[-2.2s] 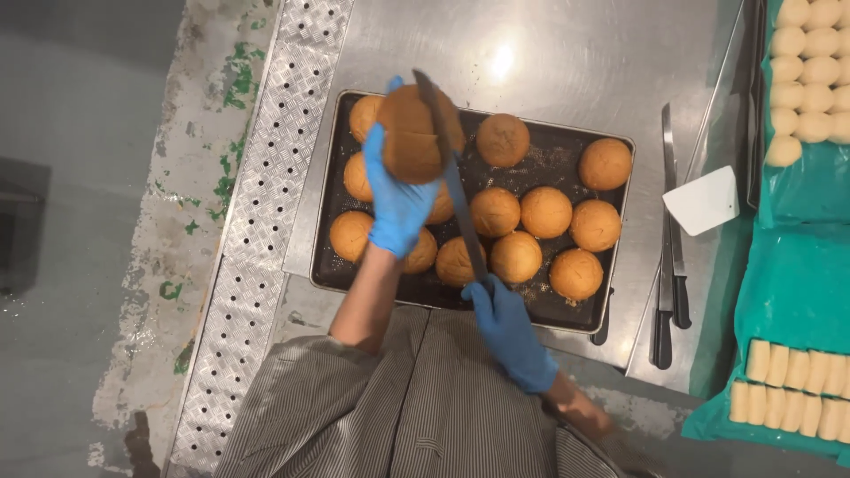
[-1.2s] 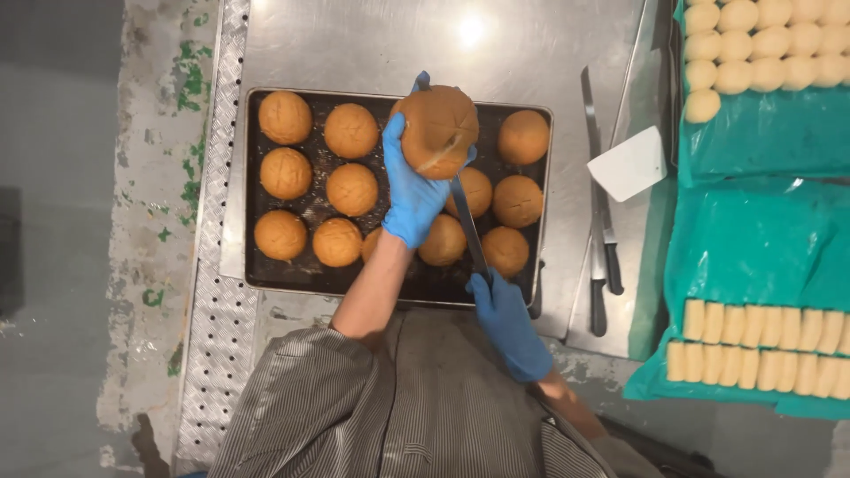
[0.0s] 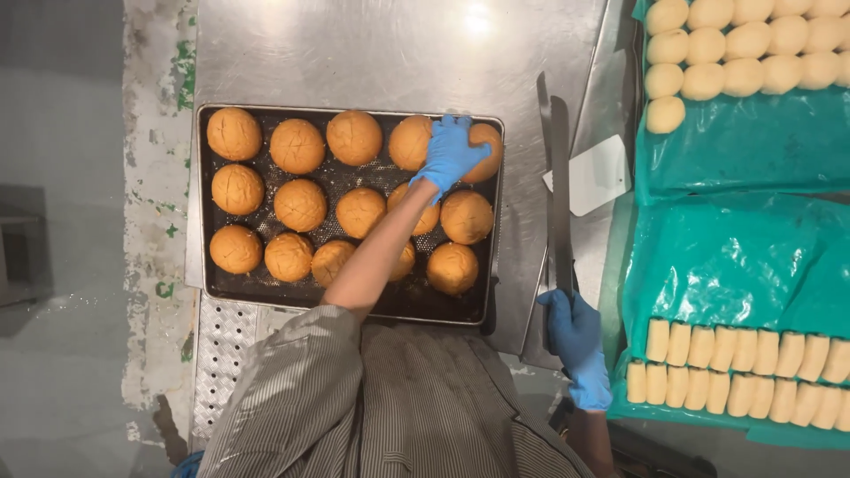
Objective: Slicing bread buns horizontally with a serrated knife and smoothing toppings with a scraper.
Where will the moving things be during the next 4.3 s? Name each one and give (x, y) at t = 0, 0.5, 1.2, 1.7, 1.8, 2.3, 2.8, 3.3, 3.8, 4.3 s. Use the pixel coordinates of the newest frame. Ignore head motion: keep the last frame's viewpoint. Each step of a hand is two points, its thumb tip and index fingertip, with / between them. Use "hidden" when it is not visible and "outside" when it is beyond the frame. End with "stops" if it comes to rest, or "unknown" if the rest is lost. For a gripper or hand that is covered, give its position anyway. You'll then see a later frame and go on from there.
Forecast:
long serrated knife with black handle: (560, 226) (530, 211) (432, 244) (384, 265) (384, 268) (412, 284) (375, 204) (366, 256) (364, 252) (370, 262)
round golden bun: (478, 151) (460, 179) (337, 218) (273, 264) (319, 255) (221, 224) (302, 251) (260, 246) (276, 238) (252, 244)
left hand: (487, 147)/(468, 118) (426, 149)/(466, 147) (321, 176)/(365, 135) (262, 229)/(300, 178) (304, 231)/(345, 196) (193, 197)/(229, 152) (275, 219)/(301, 179) (237, 222)/(263, 174) (249, 220)/(292, 182) (219, 215)/(252, 171)
right hand: (557, 295)/(543, 300) (525, 292)/(514, 294) (450, 330)/(452, 328) (407, 332)/(419, 331) (397, 313)/(406, 311) (446, 342)/(455, 333) (399, 304)/(396, 305) (401, 340)/(403, 337) (394, 325)/(401, 322) (399, 315)/(408, 310)

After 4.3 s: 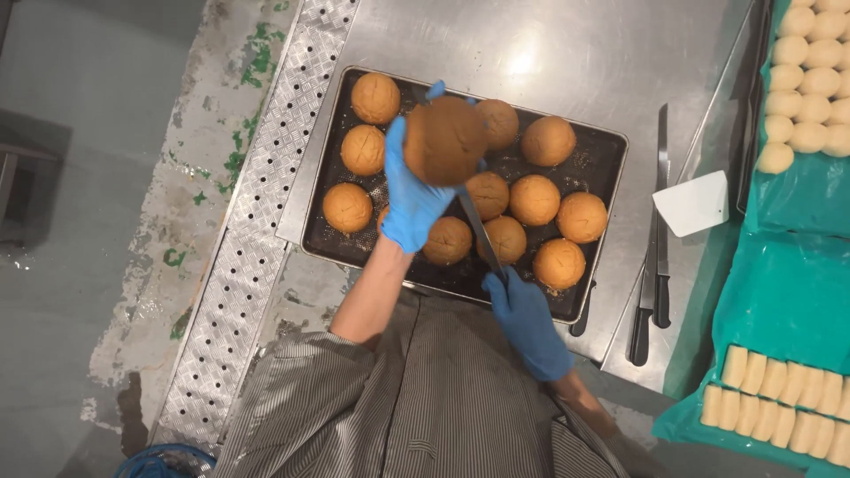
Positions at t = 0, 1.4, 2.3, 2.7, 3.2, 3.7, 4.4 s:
long serrated knife with black handle: (474, 223) (508, 140) (507, 170) (547, 280) (632, 298) (622, 289) (576, 309)
dark baking tray of buns: (464, 194) (464, 194) (464, 194) (464, 194) (464, 194) (464, 194) (409, 239)
round golden bun: (547, 141) (547, 141) (547, 141) (547, 141) (547, 141) (547, 141) (484, 189)
round golden bun: (445, 141) (488, 166) (510, 163) (567, 131) (580, 170) (579, 174) (534, 213)
left hand: (399, 119)/(440, 90) (455, 154)/(478, 125) (471, 144)/(514, 133) (545, 99)/(571, 96) (579, 150)/(573, 148) (444, 151)/(449, 143) (243, 184)/(245, 180)
right hand: (493, 278)/(495, 280) (504, 236)/(497, 236) (503, 248)/(498, 252) (550, 352)/(548, 348) (618, 371)/(629, 367) (602, 324)/(632, 315) (540, 298)/(536, 299)

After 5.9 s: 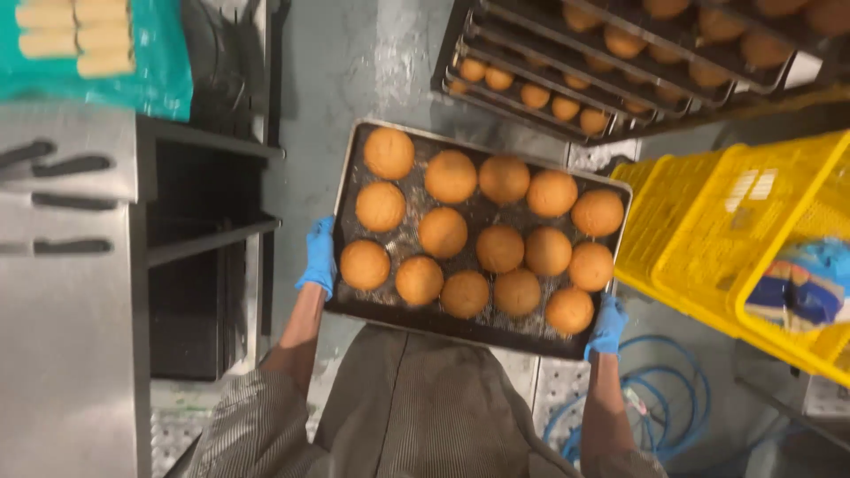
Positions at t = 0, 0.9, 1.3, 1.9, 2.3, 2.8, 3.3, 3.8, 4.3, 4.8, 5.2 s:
dark baking tray of buns: (475, 239) (491, 121) (490, 82) (518, 54) (524, 35) (567, 32) (567, 32) hidden hidden hidden hidden
dark baking tray of buns: hidden hidden hidden hidden (492, 38) (518, 31) (518, 72) (427, 207) (205, 282) (139, 351) (142, 316)
round golden bun: (551, 194) (527, 63) (515, 10) hidden hidden hidden hidden hidden hidden hidden hidden
round golden bun: (598, 212) (564, 82) (553, 25) hidden hidden hidden hidden hidden hidden hidden hidden
round golden bun: hidden hidden hidden hidden hidden hidden (470, 10) (352, 156) (116, 352) (117, 417) (132, 373)
round golden bun: hidden hidden hidden hidden hidden hidden hidden (399, 150) (124, 303) (95, 382) (106, 344)
round golden bun: hidden hidden hidden hidden hidden hidden hidden (440, 150) (140, 255) (83, 344) (86, 314)
round golden bun: hidden hidden hidden hidden hidden hidden hidden (473, 147) (142, 213) (53, 314) (47, 301)
round golden bun: hidden hidden hidden hidden hidden hidden hidden (507, 144) (155, 167) (41, 276) (38, 266)
round golden bun: hidden hidden hidden hidden hidden hidden (455, 49) (350, 212) (175, 382) (159, 428) (174, 385)
round golden bun: hidden hidden hidden hidden hidden hidden (501, 52) (402, 202) (185, 329) (138, 387) (152, 352)
round golden bun: hidden hidden hidden hidden hidden hidden (538, 62) (443, 200) (202, 282) (126, 349) (138, 322)
round golden bun: hidden hidden hidden hidden hidden hidden (573, 74) (480, 201) (218, 240) (109, 309) (108, 292)
round golden bun: hidden hidden hidden hidden hidden hidden (600, 76) (508, 198) (221, 203) (81, 277) (88, 258)
round golden bun: hidden hidden hidden hidden hidden hidden (524, 114) (446, 258) (258, 318) (163, 355) (152, 340)
left hand: (329, 216)/(333, 216) (389, 95)/(388, 98) (395, 59)/(394, 64) (432, 71)/(444, 77) (491, 39)/(485, 29) (507, 23)/(504, 23) (501, 142)/(502, 136) (424, 282)/(423, 278) (284, 348)/(282, 347) (209, 373)/(207, 373) (216, 365)/(220, 360)
right hand: (606, 292)/(601, 296) (582, 147)/(576, 152) (587, 93)/(586, 102) (606, 89)/(603, 89) (553, 117)/(548, 119) (524, 140)/(518, 141) (655, 162)/(651, 166) (589, 195)/(569, 207) (286, 154)/(280, 145) (91, 159)/(98, 157) (60, 115)/(65, 88)

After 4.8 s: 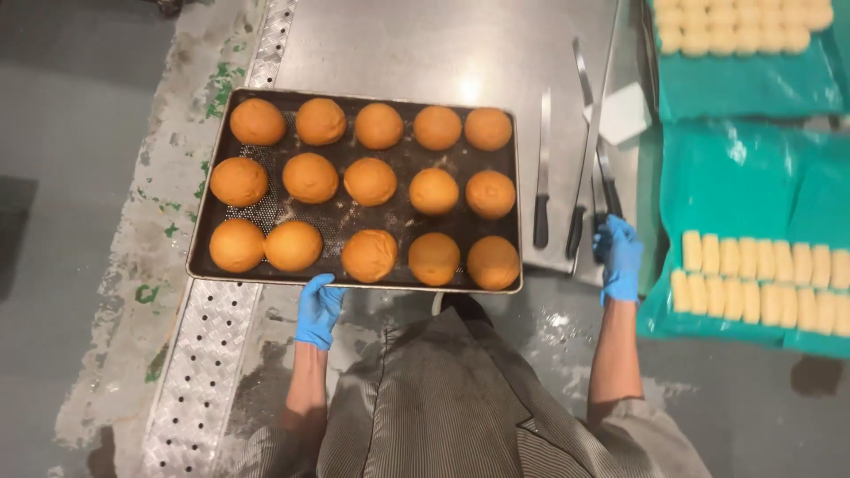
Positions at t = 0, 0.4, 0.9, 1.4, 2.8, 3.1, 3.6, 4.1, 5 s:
white plastic scraper: (620, 114) (620, 114) (620, 114) (620, 114) (508, 95) (503, 113) (503, 130) (490, 146) (403, 122)
dark baking tray of buns: (361, 190) (403, 191) (403, 191) (403, 191) (403, 191) (403, 191) (403, 191) (403, 191) (441, 207)
round golden bun: (256, 122) (322, 101) stops
round golden bun: (320, 122) (366, 131) (366, 131) (366, 131) (366, 131) (366, 131) (366, 131) (366, 131) (391, 132)
round golden bun: (379, 126) (420, 104) stops
round golden bun: (436, 127) (454, 127) (454, 127) (483, 147) (474, 134) (474, 134) (481, 133) (478, 141) (482, 118)
round golden bun: (487, 129) (501, 131) (501, 131) (521, 147) (532, 123) (532, 125) (524, 128) stops
round golden bun: (239, 181) (308, 147) stops
round golden bun: (309, 178) (359, 150) stops
round golden bun: (369, 181) (407, 158) stops
round golden bun: (433, 191) (460, 171) stops
round golden bun: (490, 194) (513, 176) stops
round golden bun: (369, 255) (396, 216) stops
left hand: (327, 277)/(327, 273) (335, 280)/(340, 284) (475, 139)/(467, 113) (494, 155)/(489, 125) (532, 156)/(528, 119) (529, 160)/(528, 127) (500, 158)/(486, 115) (486, 150)/(472, 107) (304, 169)/(302, 166)
right hand: (612, 219)/(609, 219) (631, 143)/(657, 157) (554, 121)/(566, 113) (508, 140)/(519, 134) (518, 78)/(512, 69) (506, 93)/(505, 86) (497, 114)/(499, 106) (489, 134)/(485, 134) (398, 102)/(397, 97)

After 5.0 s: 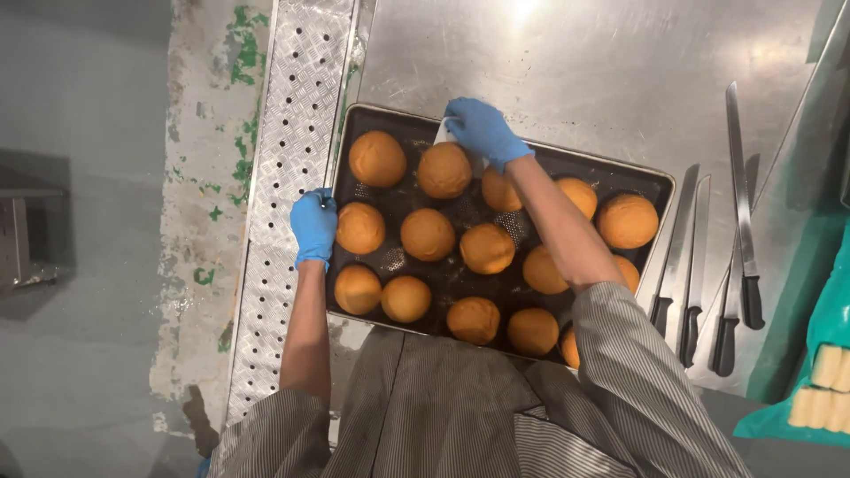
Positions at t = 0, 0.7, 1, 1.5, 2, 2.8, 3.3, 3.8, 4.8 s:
white plastic scraper: (454, 135) (429, 117) (407, 171) (517, 261) (554, 267) (605, 229) (499, 203) (507, 236) (561, 216)
dark baking tray of buns: (494, 239) (488, 238) (478, 233) (507, 265) stops
round golden bun: (377, 158) (377, 158) (365, 182) (365, 172) (408, 186) stops
round golden bun: (444, 170) (462, 187) (462, 187) (462, 187) (480, 202) (495, 211) stops
round golden bun: (486, 248) (486, 248) (486, 248) (486, 248) (486, 248) (518, 267) (485, 254) (495, 278) (508, 304)
left hand: (331, 200)/(328, 192) (339, 201)/(338, 192) (338, 198)/(337, 189) (388, 200)/(383, 193) (487, 235)/(489, 224) (495, 269)/(500, 251) (491, 267)/(485, 214) (495, 278)/(493, 232) (545, 292)/(580, 255)
right hand: (451, 118)/(449, 108) (436, 96)/(435, 79) (385, 149)/(378, 132) (519, 232)/(514, 230) (564, 237)/(559, 227) (636, 214)/(633, 202) (508, 188)/(507, 176) (505, 215)/(504, 208) (576, 202)/(578, 191)

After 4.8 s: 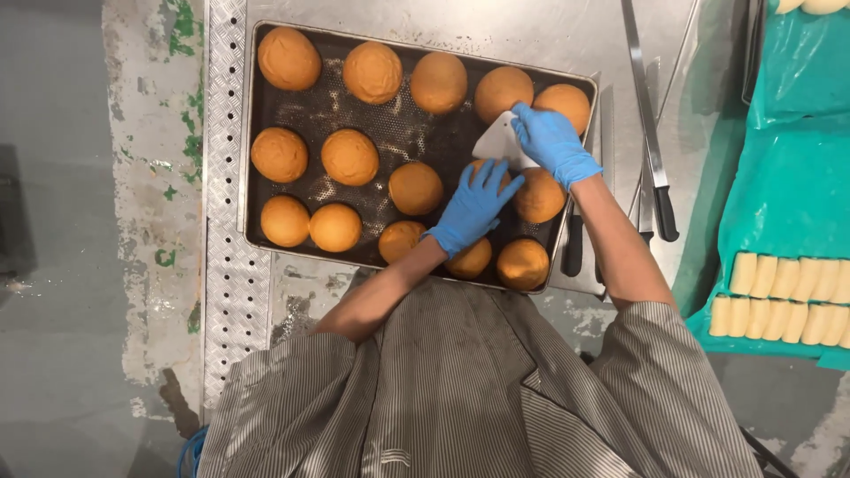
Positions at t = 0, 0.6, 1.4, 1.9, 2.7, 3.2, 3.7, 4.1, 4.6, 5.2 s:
white plastic scraper: (503, 142) (473, 112) (430, 141) (433, 110) (549, 173) (470, 205) (530, 263) (515, 205) (461, 224) (503, 217)
round golden bun: (279, 154) (279, 154) (334, 144) (327, 166) (335, 104) stops
round golden bun: (349, 157) (349, 157) (407, 169) (434, 167) (434, 167) (406, 115) (386, 92) stops
round golden bun: (487, 181) (473, 183) (535, 141) stops
round golden bun: (402, 242) (402, 242) (402, 242) (402, 242) (402, 242) (402, 242) (402, 242) (436, 233) (428, 238) (432, 231)
left hand: (495, 221)/(520, 175) (470, 192)/(465, 150) (380, 157)/(350, 112) (412, 167)/(391, 122) (395, 153)/(387, 104) (420, 181)/(421, 157) (435, 237)/(431, 225) (456, 258)/(453, 243) (444, 259)/(444, 240) (441, 259)/(447, 222)
right hand: (513, 123)/(515, 112) (489, 98)/(491, 91) (427, 120)/(428, 115) (416, 89)/(415, 82) (580, 142)/(569, 143) (482, 171)/(474, 165) (532, 219)/(535, 217) (529, 182)/(532, 179) (462, 216)/(465, 206) (507, 204)/(505, 192)

